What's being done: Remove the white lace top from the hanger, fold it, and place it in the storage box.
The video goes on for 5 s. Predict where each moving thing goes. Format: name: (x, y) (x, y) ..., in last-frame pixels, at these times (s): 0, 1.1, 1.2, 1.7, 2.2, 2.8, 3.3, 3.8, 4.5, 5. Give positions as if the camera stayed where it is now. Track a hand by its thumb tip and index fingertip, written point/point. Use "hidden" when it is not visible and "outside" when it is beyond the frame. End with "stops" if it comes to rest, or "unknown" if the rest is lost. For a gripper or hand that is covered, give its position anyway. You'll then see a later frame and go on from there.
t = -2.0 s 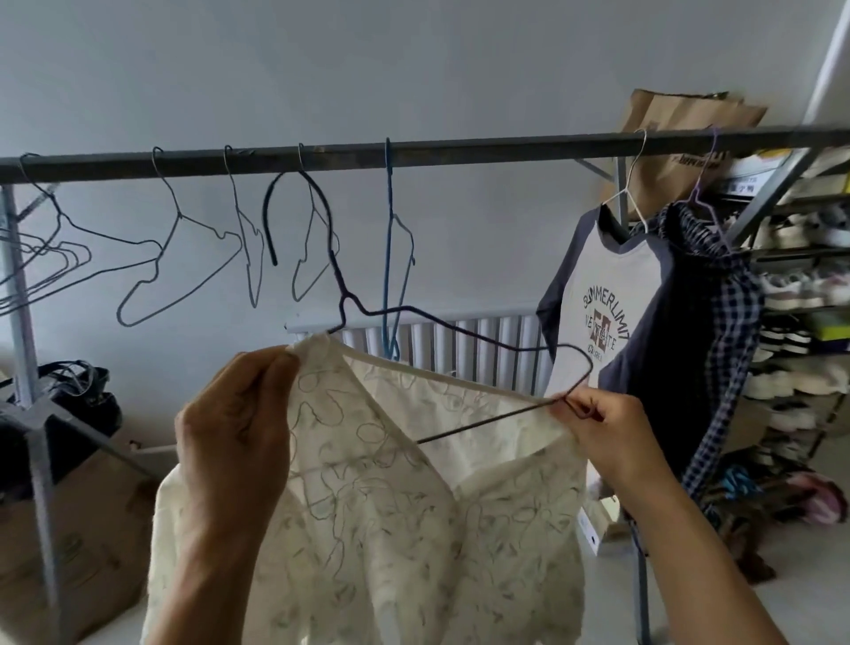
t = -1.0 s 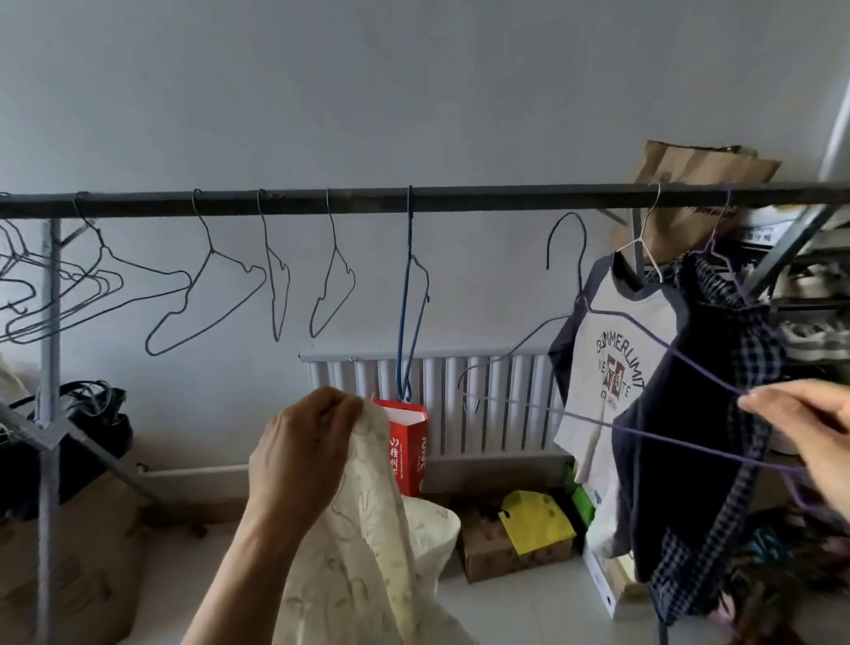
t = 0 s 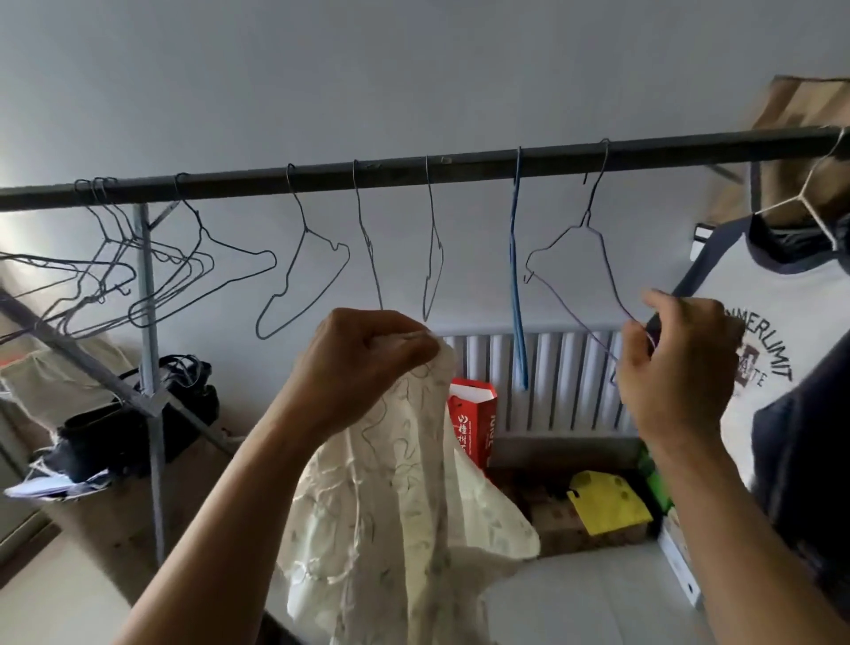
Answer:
white lace top: (396, 512) (288, 570) (281, 572) (300, 556) (337, 607) (337, 566) (283, 529) (288, 530) (301, 524) (322, 576)
left hand: (437, 340)/(440, 339) (199, 370)/(205, 382) (187, 368)/(199, 378) (251, 376)/(248, 400) (316, 383)/(354, 422) (361, 413)/(329, 419) (269, 355)/(253, 397) (302, 321)/(312, 348) (196, 333)/(272, 340) (287, 484)/(239, 397)
right hand: (638, 320)/(648, 302) (417, 454)/(418, 426) (412, 456)/(414, 434) (367, 379)/(383, 413) (328, 376)/(328, 402) (338, 381)/(338, 367) (404, 398)/(397, 403) (336, 410)/(316, 445) (314, 445)/(309, 429) (337, 439)/(402, 367)

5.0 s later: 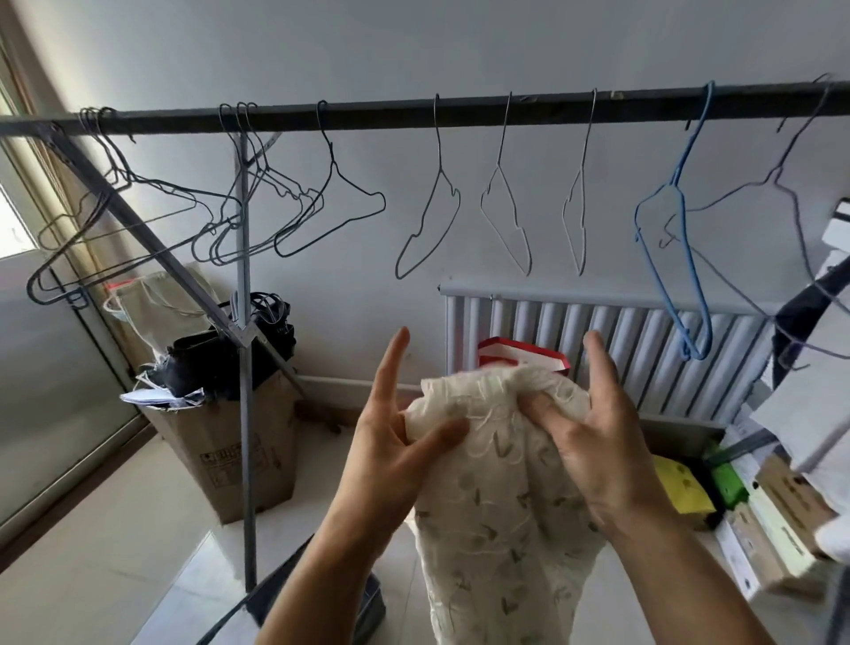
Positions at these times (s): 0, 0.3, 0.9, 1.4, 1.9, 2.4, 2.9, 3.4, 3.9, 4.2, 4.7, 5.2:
white lace top: (502, 512) (454, 516) (483, 483) (464, 493) (468, 478) (445, 453) (375, 433) (353, 442) (310, 517) (236, 521) (200, 522) (223, 550)
left hand: (469, 420)/(411, 330) (431, 405)/(456, 386) (431, 380)/(437, 381) (419, 359)/(438, 378) (405, 393)/(408, 375) (344, 384)/(326, 370) (307, 401)/(353, 413) (300, 420)/(308, 411) (217, 471)/(258, 470) (126, 468)/(168, 479) (132, 493)/(109, 495) (167, 523)/(178, 528)
right hand: (514, 384)/(570, 319) (495, 454)/(497, 378) (540, 373)/(513, 373) (499, 451)/(493, 424) (506, 365)/(474, 378) (443, 393)/(446, 373) (355, 424)/(364, 398) (369, 452)/(411, 410) (282, 450)/(284, 457) (206, 461)/(203, 463) (141, 487)/(158, 483) (179, 516)/(186, 534)

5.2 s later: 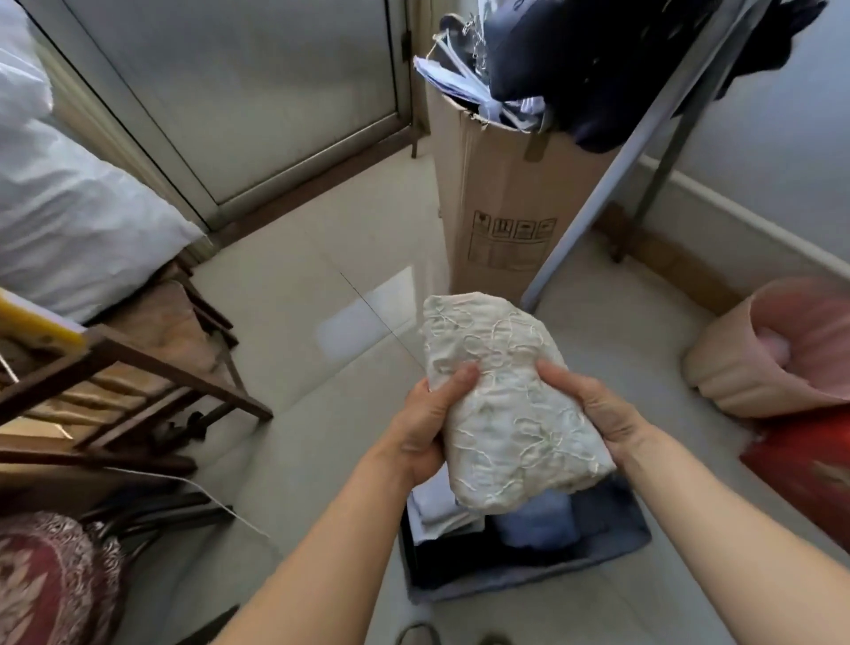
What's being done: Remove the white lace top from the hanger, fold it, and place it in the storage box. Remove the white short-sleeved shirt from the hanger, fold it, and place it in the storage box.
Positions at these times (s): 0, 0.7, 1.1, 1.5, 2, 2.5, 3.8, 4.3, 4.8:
white lace top: (507, 406) (534, 483) (529, 473) (527, 474) (541, 485) (541, 485) hidden hidden hidden
left hand: (487, 370)/(485, 368) (507, 472)/(510, 461) (518, 474)/(492, 449) (525, 475)/(501, 450) (586, 464)/(567, 446) unknown
right hand: (525, 383)/(495, 387) (544, 462)/(546, 449) (537, 448)/(559, 441) (551, 449)/(578, 432) (612, 457)/(604, 445) unknown

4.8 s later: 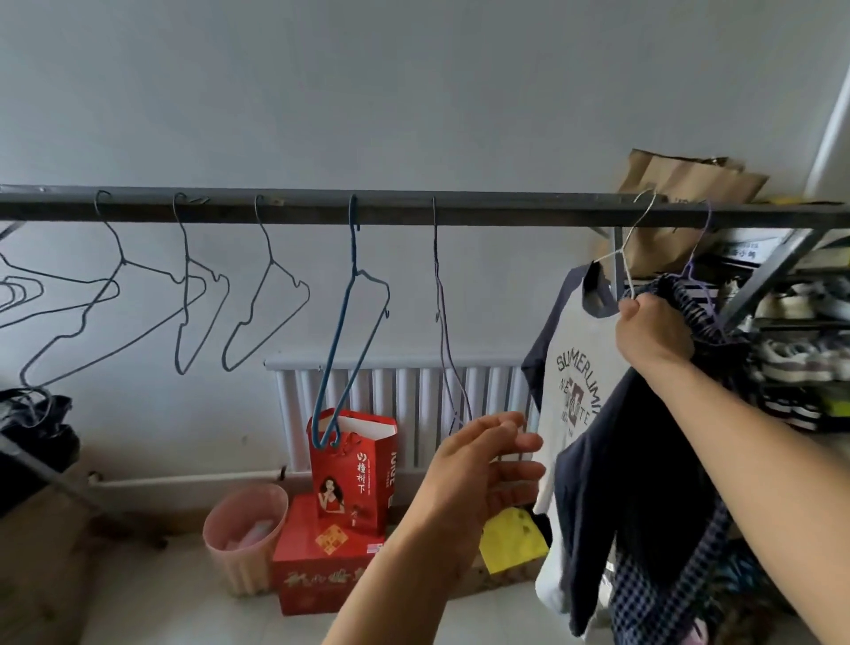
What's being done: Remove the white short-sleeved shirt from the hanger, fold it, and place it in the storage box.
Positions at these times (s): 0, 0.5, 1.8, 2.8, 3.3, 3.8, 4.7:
white printed shirt with navy sleeves: (584, 412) (601, 461) outside outside outside outside (297, 610)
white wire hanger: (620, 261) (604, 292) (491, 470) (425, 517) (505, 476) (632, 440) (529, 301)
left hand: (512, 425)/(530, 419) (510, 412)/(529, 410) (426, 388)/(429, 410) (346, 454)/(347, 488) (360, 427)/(366, 450) (382, 471)/(391, 494) (328, 422)/(327, 446)
right hand: (636, 298)/(637, 314) (647, 340)/(654, 372) (640, 549)/(628, 561) (640, 493)/(623, 511) (707, 432)/(781, 495) (838, 449)/(838, 518) (524, 331)/(524, 341)

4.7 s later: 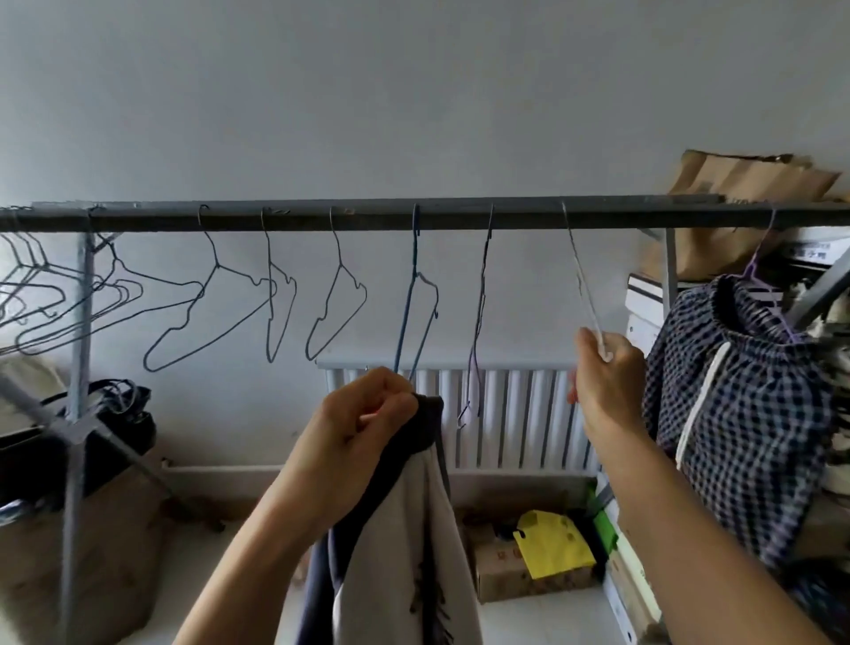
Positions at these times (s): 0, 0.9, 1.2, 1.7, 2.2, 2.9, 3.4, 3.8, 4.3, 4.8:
white printed shirt with navy sleeves: (398, 552) outside outside outside outside outside outside outside outside outside
white wire hanger: (587, 299) (539, 315) stops
left hand: (413, 400)/(413, 421) (175, 552)/(156, 584) (109, 580)/(79, 614) (111, 641)/outside (21, 542)/(25, 545) (41, 513)/(47, 524) outside/(18, 540) (56, 511)/(72, 524) (153, 515)/(166, 536) (204, 542)/(217, 550)
right hand: (581, 328)/(579, 338) (180, 609)/(181, 574) (164, 583)/(159, 576) (141, 598)/(137, 599) (334, 576)/(346, 584) (276, 619)/(310, 550) (327, 513)/(306, 529) (340, 487)/(336, 528) (273, 518)/(272, 550) (221, 535)/(230, 532)

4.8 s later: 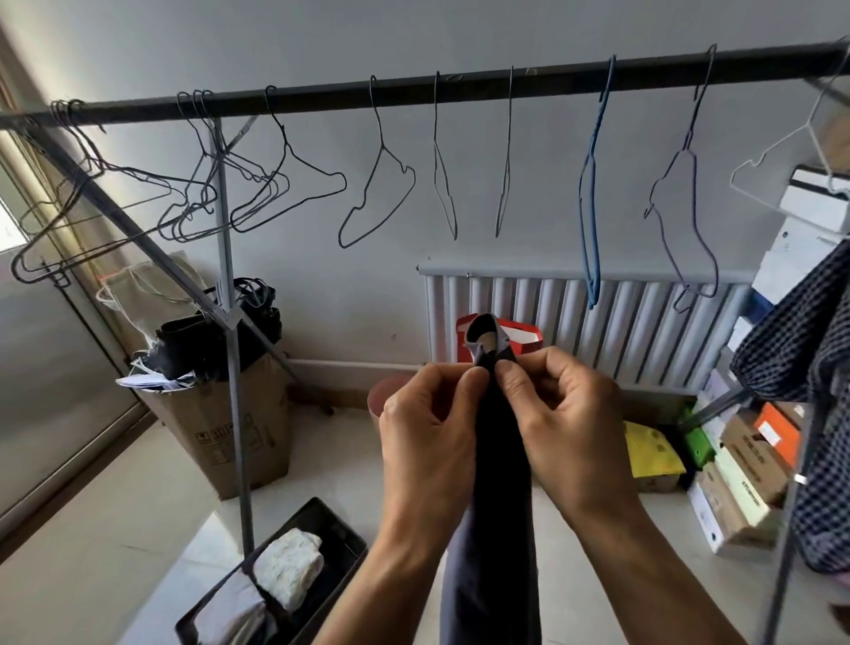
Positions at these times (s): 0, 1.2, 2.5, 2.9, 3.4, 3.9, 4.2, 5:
white printed shirt with navy sleeves: (491, 519) (461, 476) (482, 423) (449, 424) (452, 413) (483, 409) (473, 451) (469, 455)
left hand: (478, 369)/(490, 376) (551, 316)/(507, 319) (544, 208)/(479, 251) (534, 198)/(480, 247) (493, 190)/(456, 221) (467, 383)/(449, 339) (440, 362)/(377, 278) (456, 406)/(436, 323)
right hand: (497, 362)/(494, 364) (521, 377)/(511, 357) (555, 318)/(537, 329) (458, 342)/(468, 312) (460, 367)/(460, 353) (502, 328)/(497, 323) (497, 370)/(537, 270) (501, 379)/(492, 327)

